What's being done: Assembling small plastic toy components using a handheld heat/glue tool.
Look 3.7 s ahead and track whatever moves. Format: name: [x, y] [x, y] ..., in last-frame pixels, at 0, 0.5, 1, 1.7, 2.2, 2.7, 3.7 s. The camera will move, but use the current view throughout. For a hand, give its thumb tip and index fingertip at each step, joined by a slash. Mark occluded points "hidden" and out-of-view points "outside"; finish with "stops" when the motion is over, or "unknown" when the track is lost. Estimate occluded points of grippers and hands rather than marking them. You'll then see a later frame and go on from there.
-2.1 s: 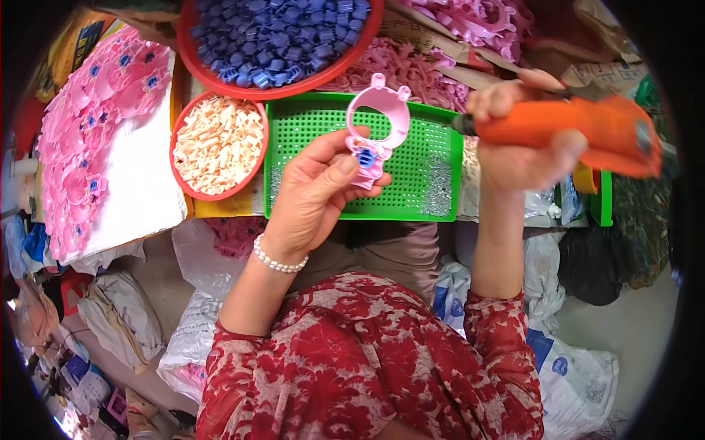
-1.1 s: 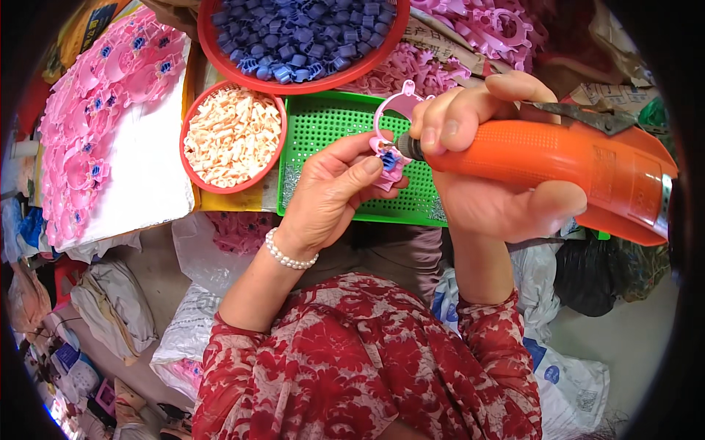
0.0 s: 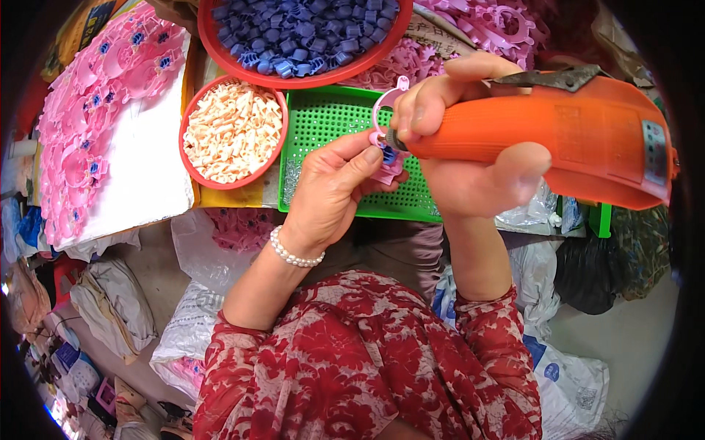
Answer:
orange electric screwdriver: [540, 132] [530, 121] [578, 169] [542, 116] [542, 121] [541, 118] [565, 178]
left hand: [375, 146]/[395, 132] [369, 137]/[389, 128] [366, 134]/[386, 126] [356, 136]/[377, 127] [359, 137]/[379, 128] [358, 136]/[378, 127] [372, 139]/[390, 131]
right hand: [549, 165]/[449, 52] [540, 160]/[420, 49] [598, 204]/[541, 85] [528, 118]/[499, 85] [528, 123]/[496, 86] [524, 119]/[496, 84] [596, 246]/[531, 90]

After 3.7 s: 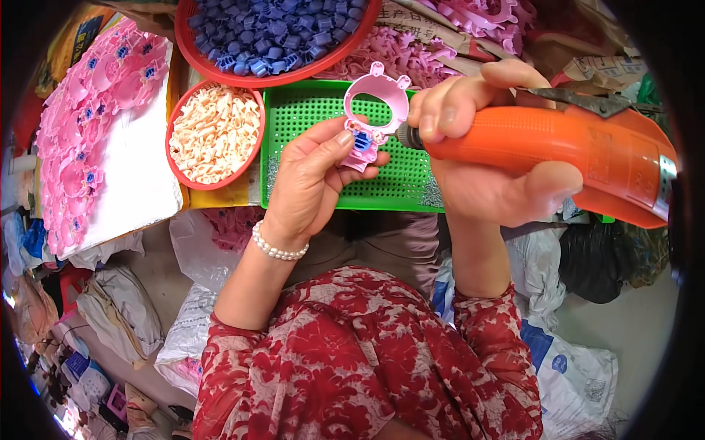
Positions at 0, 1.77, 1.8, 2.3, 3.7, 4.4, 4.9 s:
pink bear-shaped toy shell with blue insert: [368, 128] [363, 129] [364, 129] [367, 131] [353, 123] stops
orange electric screwdriver: [548, 148] [517, 116] [521, 117] [538, 137] [537, 109] [537, 128] [551, 133]
left hand: [348, 130]/[368, 121] [348, 132]/[365, 123] [348, 131]/[365, 122] [348, 131]/[371, 126] [335, 128]/[352, 116] stops
right hand: [592, 226]/[495, 54] [520, 141]/[419, 61] [521, 145]/[421, 58] [560, 185]/[461, 58] [548, 147]/[522, 61] [569, 154]/[510, 81] [612, 193]/[520, 67]

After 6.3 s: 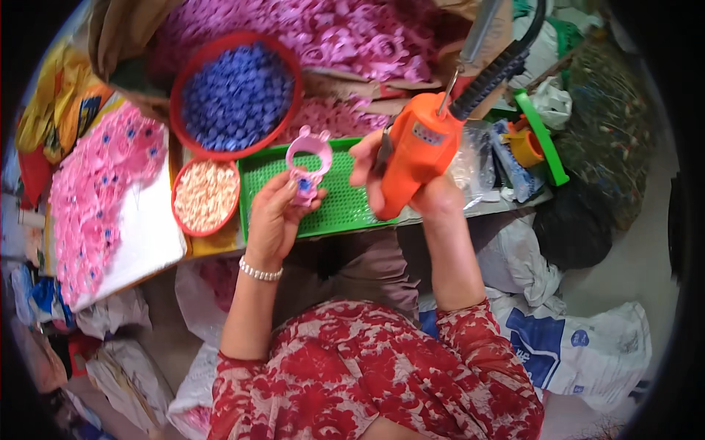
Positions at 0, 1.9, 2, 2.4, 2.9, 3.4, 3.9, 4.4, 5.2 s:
pink bear-shaped toy shell with blue insert: [307, 174] [312, 175] [312, 175] [313, 175] [323, 177] [316, 178] [313, 180] [311, 177] [310, 168]
orange electric screwdriver: [416, 152] [384, 141] [383, 142] [383, 135] [401, 153] [379, 135] [366, 136] [364, 130] [420, 132]
left hand: [293, 179]/[306, 169] [299, 179]/[316, 171] [299, 180]/[315, 172] [300, 179]/[316, 172] [309, 181]/[320, 171] [309, 180]/[324, 169] [307, 181]/[322, 173] [308, 179]/[319, 173] [303, 180]/[305, 159]
right hand: [451, 178]/[360, 155] [390, 151]/[326, 123] [384, 152]/[324, 126] [384, 147]/[327, 122] [463, 181]/[353, 106] [405, 147]/[323, 107] [361, 146]/[309, 127] [348, 142]/[305, 120] [420, 138]/[369, 110]

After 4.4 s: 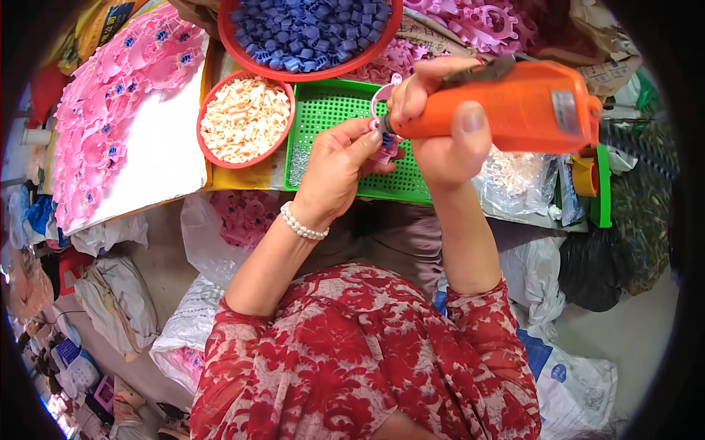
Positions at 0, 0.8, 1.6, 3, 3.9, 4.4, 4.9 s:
pink bear-shaped toy shell with blue insert: [382, 129] [384, 118] [409, 135] [385, 130] [374, 127] [343, 130] [348, 141]
orange electric screwdriver: [498, 110] [545, 138] [556, 142] [533, 130] [504, 99] [517, 94] [514, 118]
left hand: [379, 130]/[392, 126] [375, 130]/[378, 106] [388, 160]/[408, 122] [366, 133]/[385, 119] [356, 133]/[371, 116] [318, 130]/[352, 113] [330, 136]/[356, 122]
right hand: [482, 117]/[416, 64] [549, 149]/[490, 84] [541, 147]/[511, 97] [504, 136]/[483, 98] [480, 117]/[475, 80] [487, 116]/[512, 91] [515, 151]/[501, 86]

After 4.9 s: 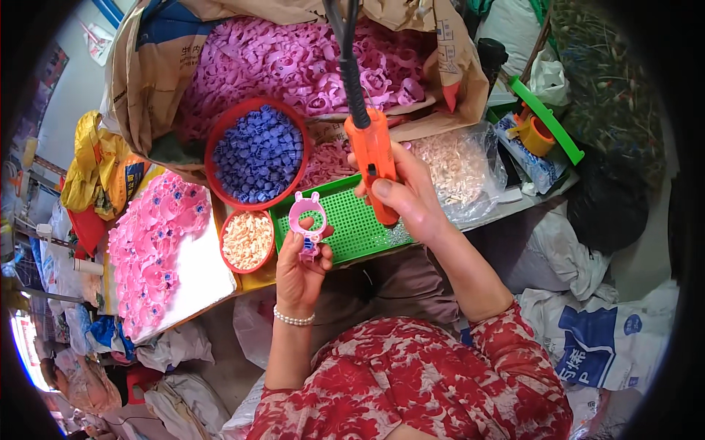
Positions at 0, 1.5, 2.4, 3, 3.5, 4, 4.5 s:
pink bear-shaped toy shell with blue insert: [308, 233] [308, 230] [322, 216] [322, 217] [323, 217] [327, 217] [330, 218]
orange electric screwdriver: [373, 162] [390, 162] [396, 138] [396, 143] [399, 143] [401, 158] [363, 175]
left hand: [294, 234]/[310, 219] [306, 245]/[306, 219] [324, 229]/[320, 209] [328, 232]/[322, 210] [329, 232]/[322, 209] [333, 232]/[326, 209] [337, 233]/[329, 211]
right hand: [372, 186]/[364, 144] [393, 176]/[372, 150] [377, 153]/[368, 145] [380, 155]/[371, 144] [382, 154]/[372, 145] [437, 165]/[359, 138] [404, 188]/[326, 157]

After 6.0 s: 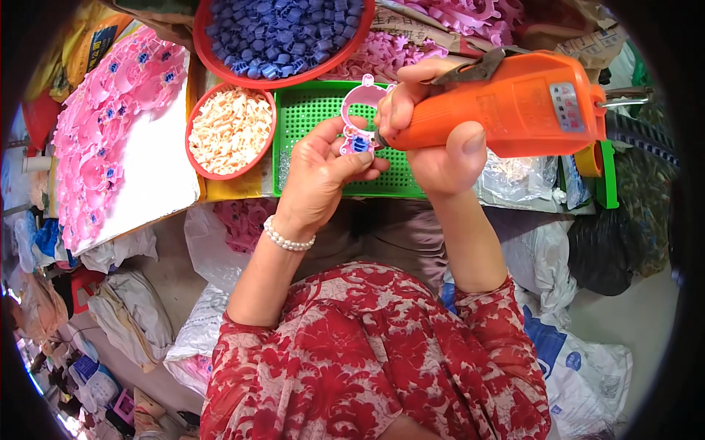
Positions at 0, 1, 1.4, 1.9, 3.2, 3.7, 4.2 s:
orange electric screwdriver: [498, 110] [508, 82] [508, 82] [508, 82] [530, 138] [501, 111] [479, 100]
right hand: [483, 135]/[398, 70] [495, 81]/[465, 61] unknown

